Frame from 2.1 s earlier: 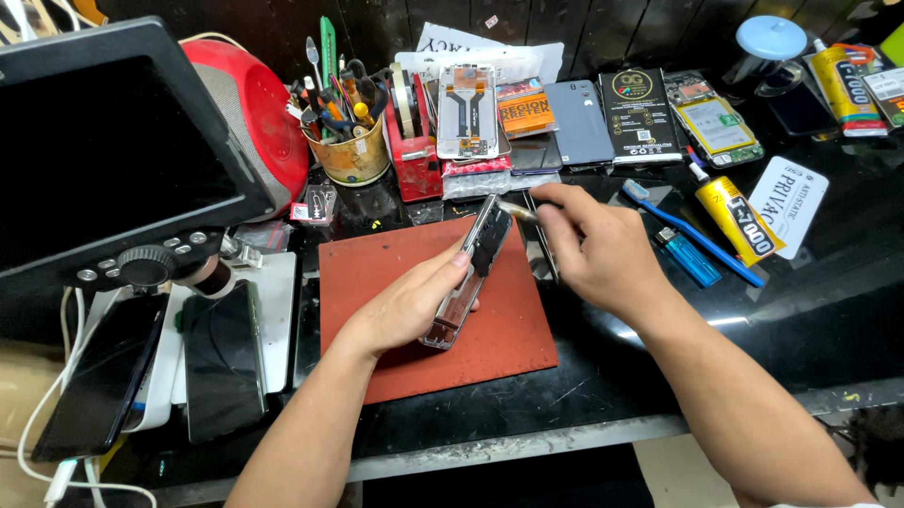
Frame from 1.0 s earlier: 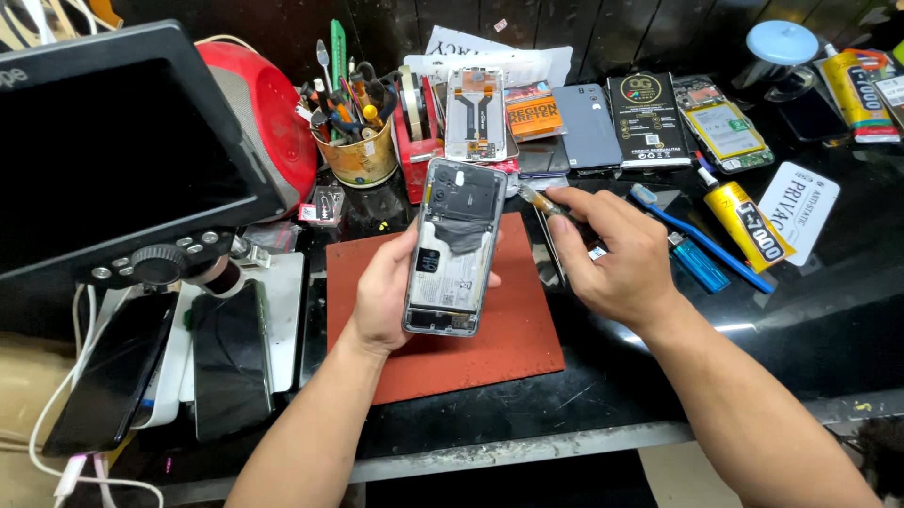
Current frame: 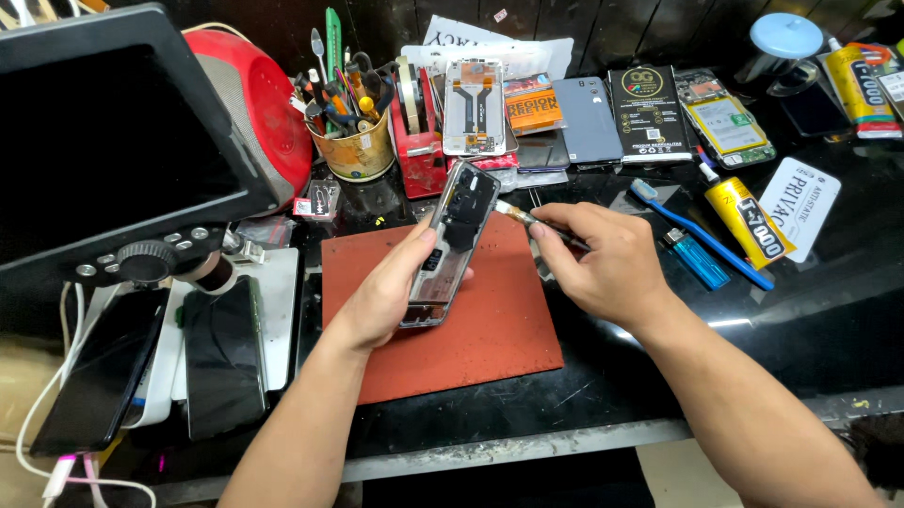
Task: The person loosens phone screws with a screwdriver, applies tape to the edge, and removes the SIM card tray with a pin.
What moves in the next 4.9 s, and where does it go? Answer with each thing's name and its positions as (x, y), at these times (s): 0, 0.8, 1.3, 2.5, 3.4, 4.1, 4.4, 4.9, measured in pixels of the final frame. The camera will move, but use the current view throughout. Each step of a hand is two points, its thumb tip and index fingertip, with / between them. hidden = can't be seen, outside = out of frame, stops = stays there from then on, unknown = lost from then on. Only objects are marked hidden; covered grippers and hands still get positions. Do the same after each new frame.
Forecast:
smartphone with exposed back: (451, 244) (462, 260) hidden hidden hidden hidden hidden hidden
left hand: (434, 247)/(457, 206) (459, 254)/(479, 213) unknown

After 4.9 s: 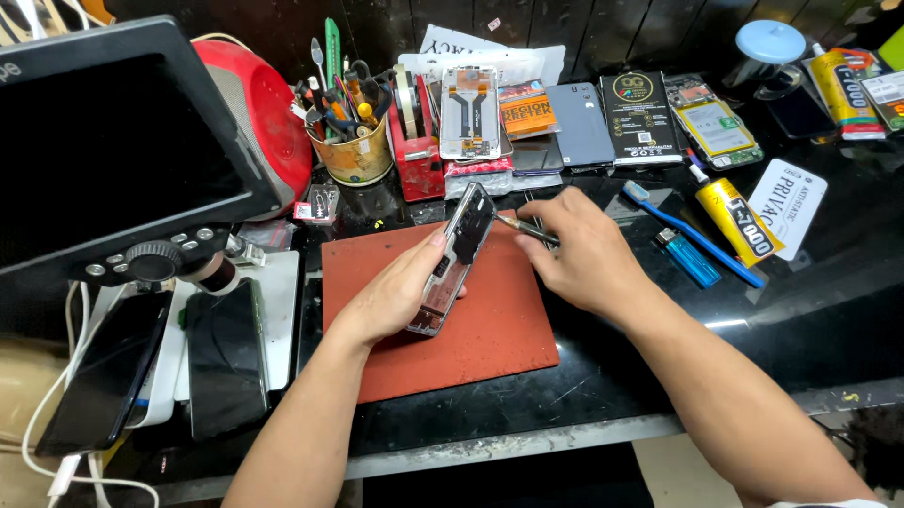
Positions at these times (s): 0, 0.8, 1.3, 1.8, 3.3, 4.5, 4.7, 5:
smartphone with exposed back: hidden hidden (397, 260) (405, 260) (410, 238) (379, 217) stops
slim brass-collared blade tool: (537, 233) (542, 228) (536, 243) (529, 223) hidden (480, 285) stops
right hand: (522, 237)/(521, 211) (532, 227)/(529, 208) (527, 244)/(522, 225) (534, 232)/(519, 209) (499, 245)/(495, 243) (475, 288)/(463, 279) stops

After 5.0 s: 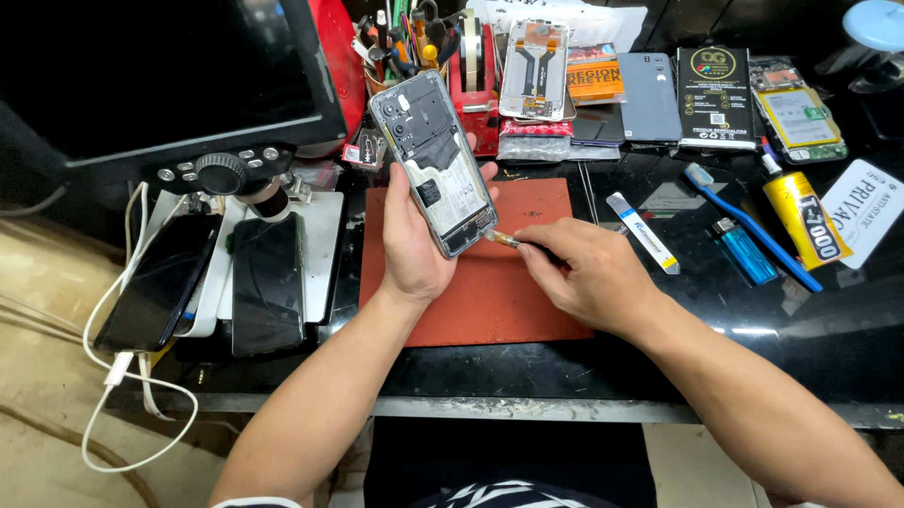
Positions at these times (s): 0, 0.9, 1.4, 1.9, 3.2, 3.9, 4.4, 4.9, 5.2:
smartphone with exposed back: (432, 164) (462, 173) (464, 173) (455, 169) (447, 167) (431, 165) (466, 173) (452, 168) (449, 166)
slim brass-collared blade tool: (533, 250) (509, 246) (526, 251) (522, 250) (527, 249) (540, 239) (517, 240) (534, 243) (534, 242)
left hand: (397, 166)/(439, 130) (432, 186)/(473, 151) (438, 188)/(469, 153) (429, 189)/(462, 155) (421, 181)/(458, 147) (396, 167)/(437, 130) (432, 179)/(483, 156) (421, 174)/(469, 148) (420, 176)/(466, 144)
right hand: (523, 248)/(515, 239) (523, 257)/(511, 243) (520, 259)/(513, 226) (515, 256)/(507, 234) (513, 257)/(508, 232) (529, 239)/(522, 226) (531, 247)/(527, 236) (525, 247)/(521, 211) (528, 245)/(524, 218)

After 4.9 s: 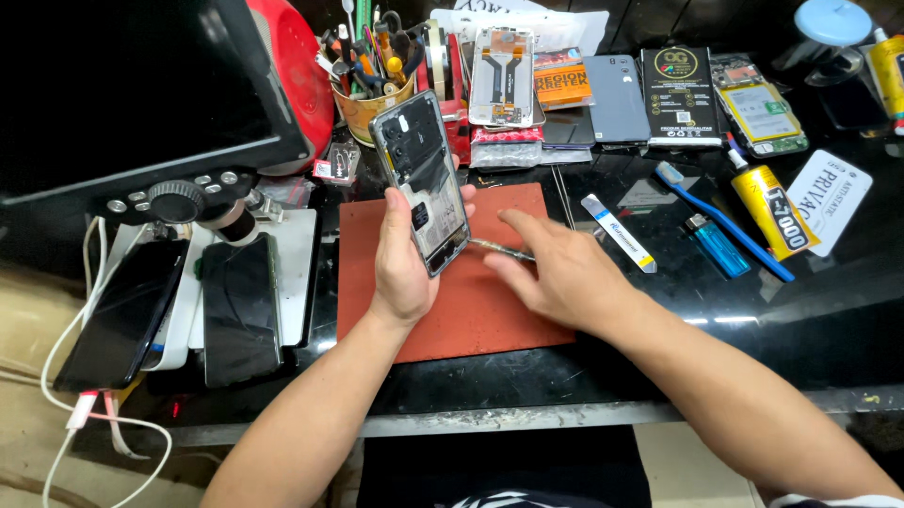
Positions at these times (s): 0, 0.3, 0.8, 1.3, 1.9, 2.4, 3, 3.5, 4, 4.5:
smartphone with exposed back: (422, 183) (420, 181) (420, 182) (400, 177) (421, 182) (439, 186) (438, 187) stops
left hand: (391, 191)/(439, 162) (390, 193)/(436, 158) (391, 197)/(433, 159) (362, 184)/(407, 143) (385, 190)/(438, 153) (408, 201)/(460, 174) (406, 198)/(456, 171) (402, 197)/(449, 168) stops

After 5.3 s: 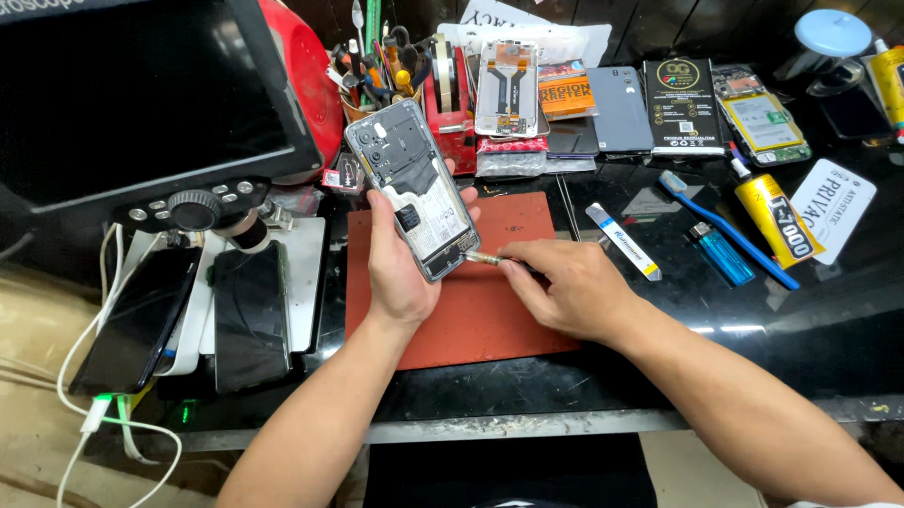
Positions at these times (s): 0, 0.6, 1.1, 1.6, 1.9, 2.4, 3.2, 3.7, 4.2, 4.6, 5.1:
smartphone with exposed back: (412, 190) (430, 192) (435, 193) (466, 197) (457, 193) (452, 191) (447, 190) (425, 188) (428, 190) (446, 192) (438, 191)
slim brass-collared blade tool: (508, 264) (502, 267) (503, 267) (502, 271) (502, 269) (495, 267) (497, 267) (499, 273) (501, 272) (488, 272) (501, 275)
left hand: (373, 192)/(419, 156) (395, 201)/(436, 163) (403, 207)/(444, 167) (445, 218)/(464, 174) (434, 214)/(456, 171) (427, 215)/(454, 175) (422, 211)/(452, 176) (390, 194)/(433, 158) (393, 198)/(435, 163) (424, 212)/(451, 175) (417, 214)/(443, 178)
right hand: (508, 265)/(497, 256) (499, 268)/(489, 260) (502, 268)/(492, 260) (501, 281)/(493, 259) (501, 276)/(496, 259) (503, 270)/(490, 246) (501, 272)/(486, 250) (500, 272)/(487, 265) (498, 273)/(488, 264) (492, 283)/(487, 269) (492, 280)/(484, 245)

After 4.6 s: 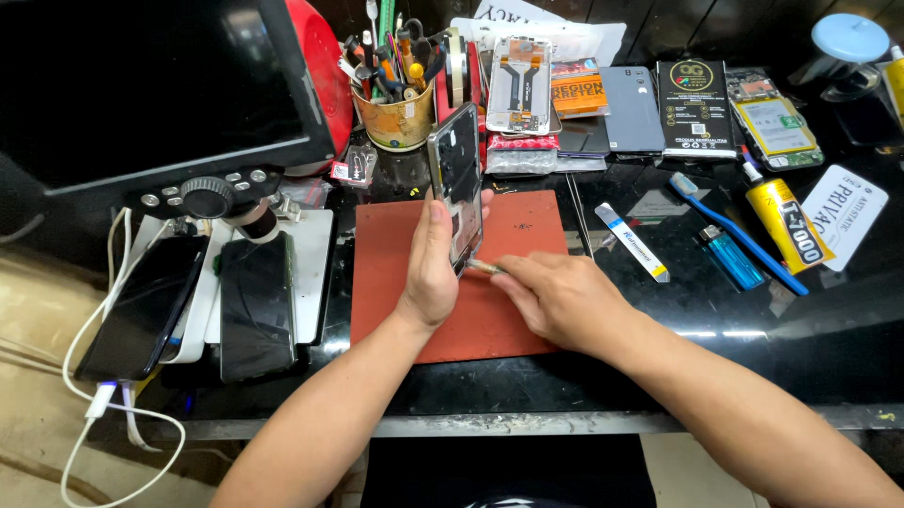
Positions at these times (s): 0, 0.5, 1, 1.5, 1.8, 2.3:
smartphone with exposed back: (458, 189) (450, 188) (449, 186) (447, 187) (439, 188) (418, 183)
slim brass-collared blade tool: (497, 271) (510, 274) (506, 274) (494, 267) (499, 271) (525, 260)
left hand: (436, 209)/(463, 171) (428, 210)/(454, 174) (426, 208)/(457, 175) (422, 208)/(456, 174) (407, 194)/(443, 159) (379, 184)/(422, 151)
right hand: (501, 282)/(496, 267) (501, 278)/(494, 243) (502, 280)/(490, 255) (503, 275)/(491, 254) (501, 278)/(490, 259) (511, 262)/(497, 235)

